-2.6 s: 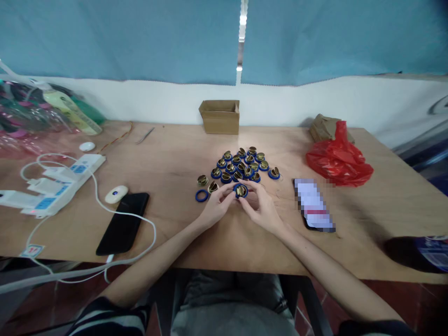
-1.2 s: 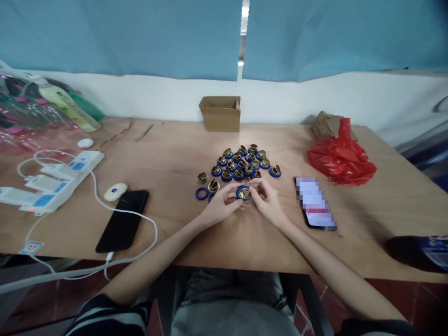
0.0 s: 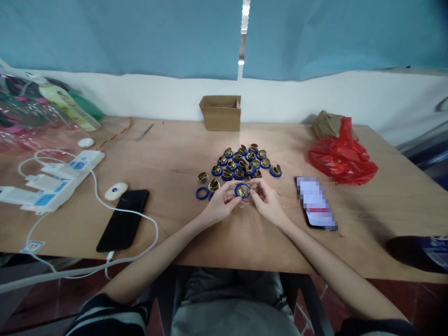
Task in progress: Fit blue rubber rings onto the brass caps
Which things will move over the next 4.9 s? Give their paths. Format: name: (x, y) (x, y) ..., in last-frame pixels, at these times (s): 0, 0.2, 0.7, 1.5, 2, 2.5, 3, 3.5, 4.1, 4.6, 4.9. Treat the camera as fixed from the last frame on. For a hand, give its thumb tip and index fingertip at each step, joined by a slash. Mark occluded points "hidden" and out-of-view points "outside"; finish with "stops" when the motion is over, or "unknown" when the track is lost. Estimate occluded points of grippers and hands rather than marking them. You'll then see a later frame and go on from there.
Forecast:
left hand: (245, 198)/(244, 183) (244, 198)/(244, 184) (245, 199)/(244, 183) (244, 194)/(250, 187) (242, 192)/(247, 187) (239, 190)/(242, 187) (238, 187)/(238, 190) (238, 187)/(236, 186) (240, 188)/(243, 188) stops
right hand: (250, 190)/(248, 186) (250, 191)/(248, 186) (250, 193)/(247, 184) (252, 190)/(248, 184) (250, 191)/(249, 185) (247, 189)/(247, 189) (246, 189)/(247, 192) (246, 192)/(247, 196) (250, 189)/(247, 191) (283, 184)/(281, 184) (281, 191)/(283, 189)

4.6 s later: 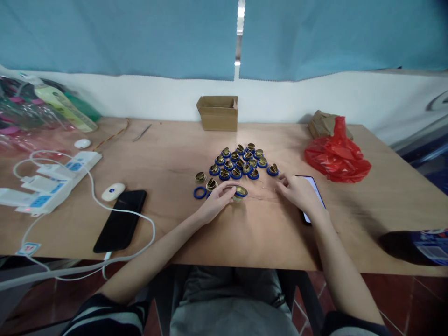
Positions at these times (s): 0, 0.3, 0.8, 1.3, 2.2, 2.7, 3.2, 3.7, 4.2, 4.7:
left hand: (237, 188)/(240, 186) (238, 188)/(240, 186) (239, 189)/(241, 186) (240, 195)/(244, 188) (242, 199)/(247, 189) (243, 202)/(246, 190) (244, 204)/(247, 192) (243, 204)/(245, 191) (243, 204)/(245, 191) (243, 201)/(249, 190)
right hand: (279, 183)/(278, 182) (278, 190)/(280, 188) (278, 191)/(279, 190) (278, 191)/(278, 187) (253, 191)/(258, 202) (247, 194)/(249, 202) (244, 196)/(247, 204) (242, 198)/(250, 204) (242, 198)/(249, 205) (243, 194)/(247, 202)

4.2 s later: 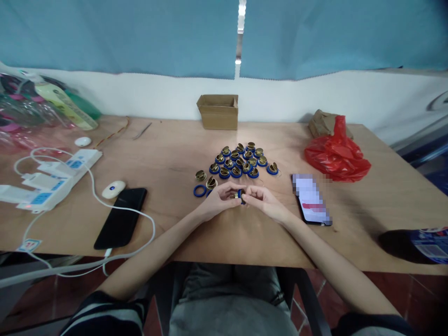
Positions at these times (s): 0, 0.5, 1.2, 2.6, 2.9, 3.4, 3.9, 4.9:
left hand: (242, 202)/(244, 189) (242, 199)/(248, 188) (238, 189)/(245, 189) stops

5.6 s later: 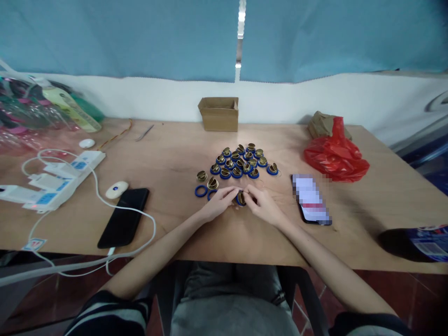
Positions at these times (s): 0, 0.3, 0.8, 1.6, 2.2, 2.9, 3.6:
brass cap with blue rubber ring: (241, 198) (242, 196) (240, 194) (241, 197) (240, 196) (240, 196) (233, 184)
left hand: (241, 189)/(247, 192) (243, 194)/(247, 188) (244, 199)/(245, 188) (245, 205)/(248, 193) (246, 206)/(246, 192) (243, 204)/(246, 190) (218, 184)/(218, 172)
right hand: (244, 195)/(249, 202) (245, 191)/(246, 189) (245, 195)/(249, 190) (245, 197)/(254, 199) (245, 198)/(252, 202) (250, 200)/(250, 200) (245, 201)/(238, 193)

